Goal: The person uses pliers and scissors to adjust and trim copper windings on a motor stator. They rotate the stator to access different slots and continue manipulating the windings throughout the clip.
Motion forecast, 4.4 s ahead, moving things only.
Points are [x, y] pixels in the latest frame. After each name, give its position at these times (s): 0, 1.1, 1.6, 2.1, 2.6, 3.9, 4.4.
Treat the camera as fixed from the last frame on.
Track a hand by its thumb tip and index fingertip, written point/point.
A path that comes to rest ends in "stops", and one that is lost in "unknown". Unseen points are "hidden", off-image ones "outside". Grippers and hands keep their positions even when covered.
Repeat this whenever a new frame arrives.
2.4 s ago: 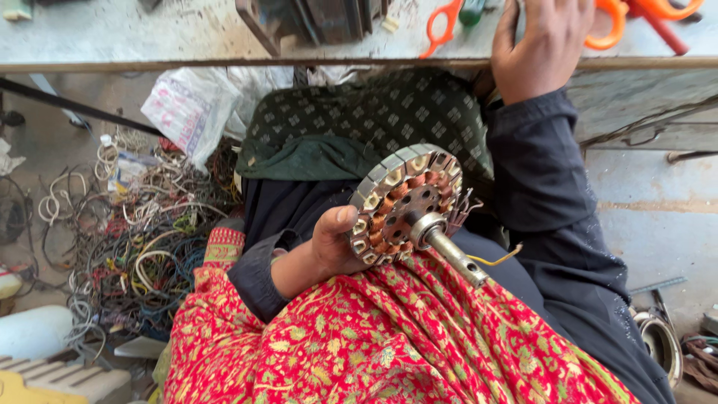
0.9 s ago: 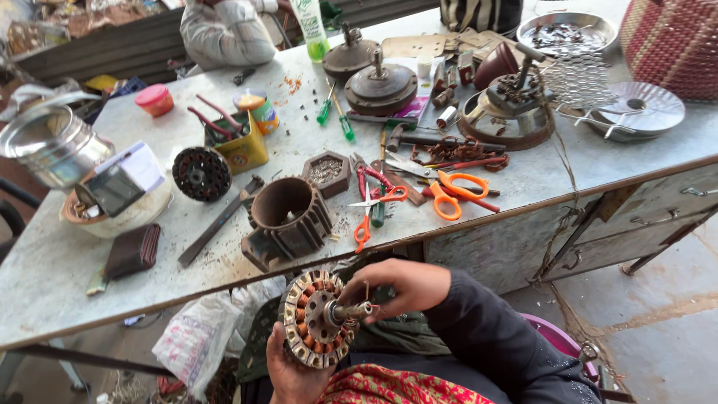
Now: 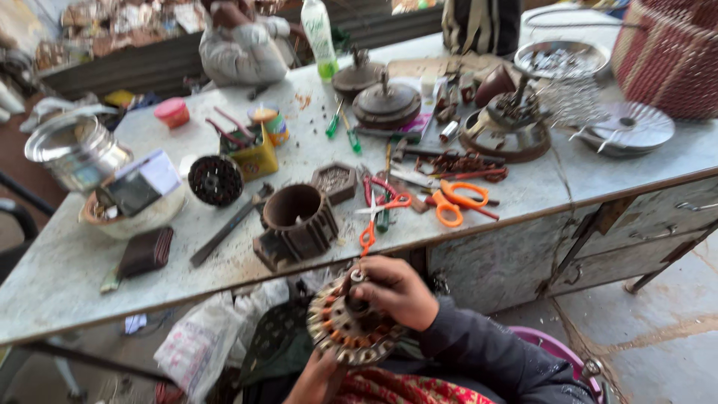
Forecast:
copper-wound stator with shaft: [352, 318] [402, 256] [341, 203] [294, 205] [301, 207] [296, 208] [295, 209]
ribbed brown motor housing: [296, 224] [306, 235] stops
flat rusty metal blade: [408, 195] [408, 195] [408, 195] [408, 195] [408, 195] hidden [421, 173]
left hand: [331, 344]/[343, 321] [308, 223]/[286, 192] [279, 212]/[283, 192] [292, 217]/[277, 186] [318, 224]/[290, 188] [288, 210]/[282, 192] [296, 214]/[279, 194]
right hand: [357, 291]/[351, 280] [420, 225]/[414, 222] [355, 162]/[352, 162] [292, 182]/[285, 170] [422, 198]/[424, 187] [424, 205]/[424, 193] [449, 181]/[452, 178]

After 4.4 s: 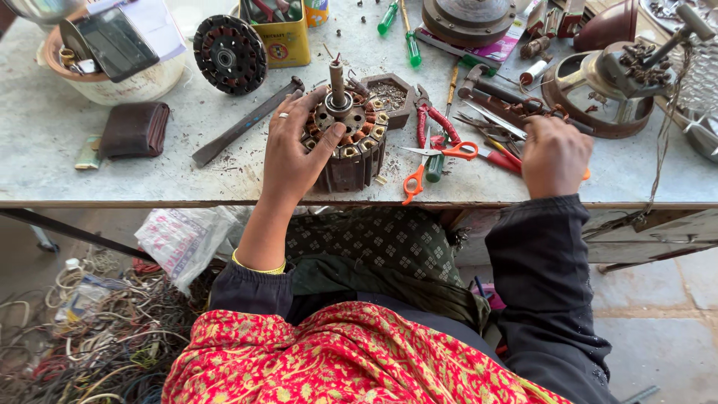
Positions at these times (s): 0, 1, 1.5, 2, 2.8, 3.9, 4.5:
copper-wound stator with shaft: [341, 120] [348, 117] [352, 116] [346, 115] [314, 101] [355, 116] [359, 117]
flat rusty metal blade: [503, 111] [471, 115] [457, 121] [457, 119] [461, 122] [437, 147] [383, 118]
large orange-handled scissors: [525, 136] [544, 146] stops
left hand: [344, 129]/[322, 92] [373, 174]/[356, 87] [365, 118]/[328, 72] [323, 75]/[332, 76] [260, 55]/[285, 55] [377, 77]/[370, 86] [381, 71]/[364, 87]
right hand: [527, 129]/[529, 127] [494, 140]/[492, 135] [486, 143]/[486, 139] [485, 142]/[484, 139] [488, 145]/[487, 142] [439, 171]/[441, 142] [401, 134]/[379, 108]

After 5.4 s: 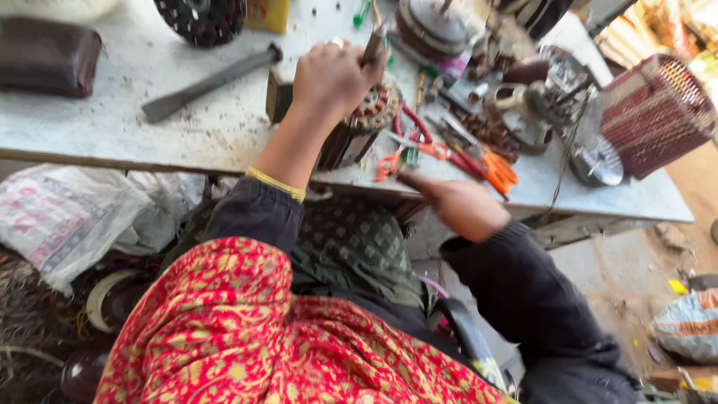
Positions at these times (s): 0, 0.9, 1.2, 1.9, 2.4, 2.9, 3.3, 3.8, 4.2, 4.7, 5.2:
copper-wound stator with shaft: [359, 99] [353, 100] [353, 102] [356, 96] [356, 98] [358, 99] [359, 99] [358, 99] [349, 94] stops
flat rusty metal blade: [417, 182] [395, 102] [397, 105] [399, 104] [399, 103] [409, 122] [422, 99] [495, 166] [526, 193] [502, 173] [467, 149]
left hand: [392, 53]/[363, 59] [396, 64]/[359, 66] [381, 55]/[363, 63] [393, 57]/[363, 65] [387, 56]/[363, 63] [378, 55]/[359, 70] [380, 59]/[359, 72] [384, 62]/[358, 73] [383, 119]/[356, 59] [373, 93]/[354, 54] [370, 117]/[360, 48]
right hand: [432, 195]/[400, 171] [419, 119]/[382, 76] [424, 127]/[390, 86] [424, 126]/[393, 84] [424, 125]/[389, 79] [436, 147]/[403, 101] [448, 132]/[441, 89] [487, 170]/[496, 164] [508, 175]/[520, 171] [512, 186]/[508, 165] [460, 184]/[471, 163]

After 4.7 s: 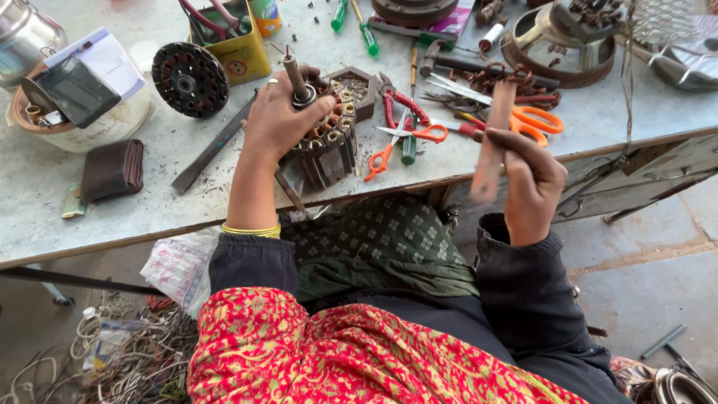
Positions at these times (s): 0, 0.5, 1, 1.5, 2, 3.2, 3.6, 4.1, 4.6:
flat rusty metal blade: [494, 140] [453, 125] [453, 129] [449, 126] [418, 154] [339, 115] [335, 118] [340, 129] [338, 127]
left hand: [334, 109]/[312, 78] [339, 132]/[313, 71] [329, 133]/[295, 70] [325, 112]/[315, 116] [312, 68]/[261, 25] [328, 66]/[327, 94] [329, 68]/[324, 91] [331, 65]/[325, 89] [338, 60]/[323, 86]
right hand: [511, 151]/[498, 129] [457, 165]/[464, 137] [462, 166]/[468, 122] [460, 165]/[466, 118] [434, 172]/[431, 161] [368, 133]/[335, 104] [358, 131]/[327, 102] [369, 149]/[342, 117] [370, 142]/[331, 110]

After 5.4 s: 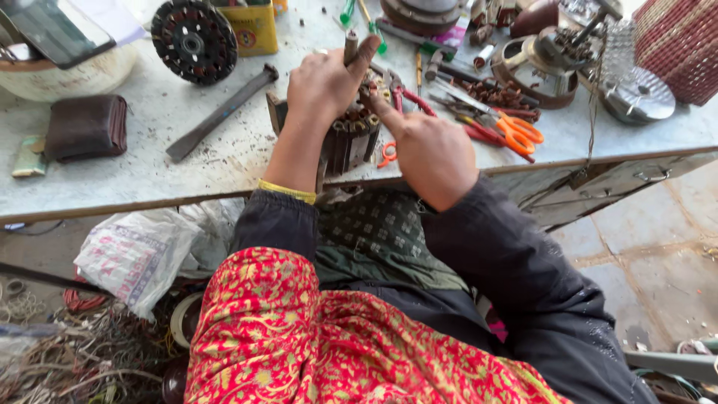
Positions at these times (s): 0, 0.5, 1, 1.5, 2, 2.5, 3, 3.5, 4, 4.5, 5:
copper-wound stator with shaft: [348, 99] [350, 102] [345, 98] [343, 98] [339, 92] [334, 92] [336, 94] [337, 97] [335, 95] stops
flat rusty metal blade: [384, 112] [409, 100] [373, 115] [376, 110] [384, 111] [382, 103] [369, 102] [381, 124] [385, 124] [380, 119] [379, 125]
left hand: [378, 42]/[345, 68] [377, 43]/[343, 70] [375, 43]/[342, 65] [373, 40]/[332, 60] [367, 53]/[338, 64] [360, 44]/[325, 54] [359, 45]/[324, 58] [356, 50]/[323, 60] [356, 50]/[322, 58] [355, 48]/[320, 57] [353, 49]/[323, 62]
right hand: [406, 130]/[376, 89] [422, 121]/[406, 82] [396, 136]/[376, 98] [398, 139]/[379, 94] [403, 135]/[382, 97] [394, 120]/[376, 76] [398, 127]/[364, 85] [395, 151]/[386, 113] [401, 157]/[382, 103] [404, 145]/[375, 99] [393, 146]/[377, 105]

